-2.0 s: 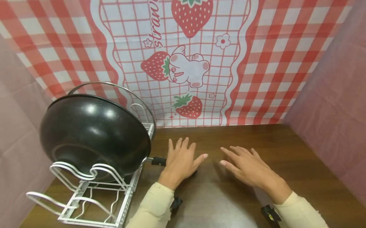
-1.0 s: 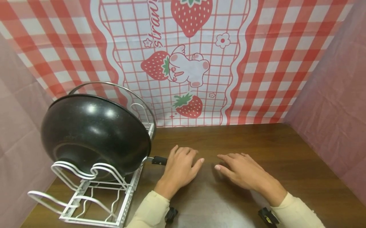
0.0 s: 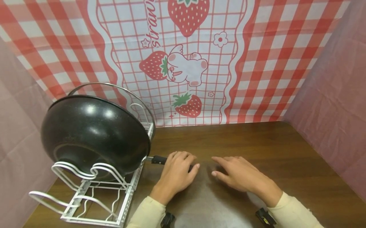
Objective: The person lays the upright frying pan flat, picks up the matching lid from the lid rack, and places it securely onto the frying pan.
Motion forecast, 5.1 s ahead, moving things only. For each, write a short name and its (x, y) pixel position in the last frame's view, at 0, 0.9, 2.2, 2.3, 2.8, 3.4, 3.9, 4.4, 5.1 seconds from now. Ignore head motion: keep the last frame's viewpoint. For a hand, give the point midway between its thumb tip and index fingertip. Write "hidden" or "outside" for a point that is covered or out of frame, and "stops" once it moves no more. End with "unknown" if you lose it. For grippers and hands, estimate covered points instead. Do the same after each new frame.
left hand: (201, 161) (197, 163) (189, 167) (188, 167) (184, 170) (181, 173) (172, 173) (163, 171) (150, 168)
right hand: (215, 165) (214, 169) (212, 170) (211, 170) (209, 170) (208, 167) (201, 166) (195, 166) (192, 168)

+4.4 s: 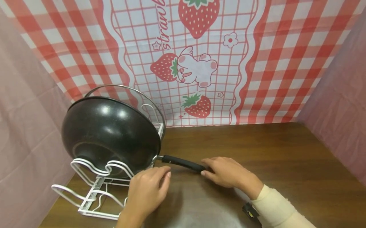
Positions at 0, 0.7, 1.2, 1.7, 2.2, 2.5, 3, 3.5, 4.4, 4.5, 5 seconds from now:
left hand: (173, 170) (161, 166) (148, 164) (131, 164) (127, 165) stops
right hand: (205, 166) (201, 168) (201, 168) (197, 168) (195, 168) (194, 169) (189, 167) (180, 163) (175, 162) stops

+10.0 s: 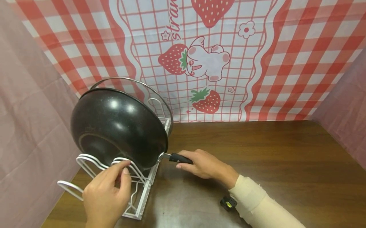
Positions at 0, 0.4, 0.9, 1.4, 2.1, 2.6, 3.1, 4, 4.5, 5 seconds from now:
black frying pan: (120, 129) (119, 129) (119, 129) (119, 128) (120, 128) (120, 127) (122, 124) (124, 117) (126, 114) (131, 108)
right hand: (180, 162) (179, 163) (179, 163) (179, 163) (180, 163) (180, 163) (182, 163) (184, 162) (184, 161) (187, 161)

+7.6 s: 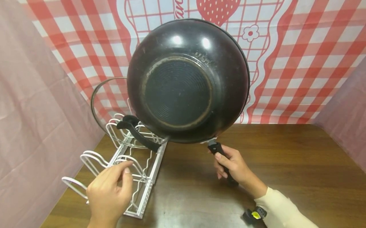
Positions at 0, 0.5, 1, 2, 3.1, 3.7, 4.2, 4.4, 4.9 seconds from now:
black frying pan: (188, 81) (196, 82) (211, 82) (233, 80) (254, 77) (264, 78) (261, 80) (257, 83) (242, 92)
right hand: (215, 154) (222, 156) (233, 157) (246, 159) (258, 160) (265, 161) (267, 160) (266, 160) (269, 162)

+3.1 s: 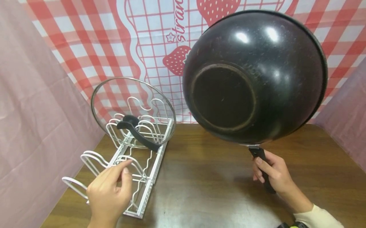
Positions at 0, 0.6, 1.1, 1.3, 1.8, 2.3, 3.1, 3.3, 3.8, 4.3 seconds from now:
black frying pan: (254, 77) (265, 78) (261, 80) (257, 82) (242, 92) (224, 104) (222, 111) (222, 112) (219, 118) (219, 122)
right hand: (258, 160) (265, 160) (267, 160) (266, 160) (269, 162) (271, 162) stops

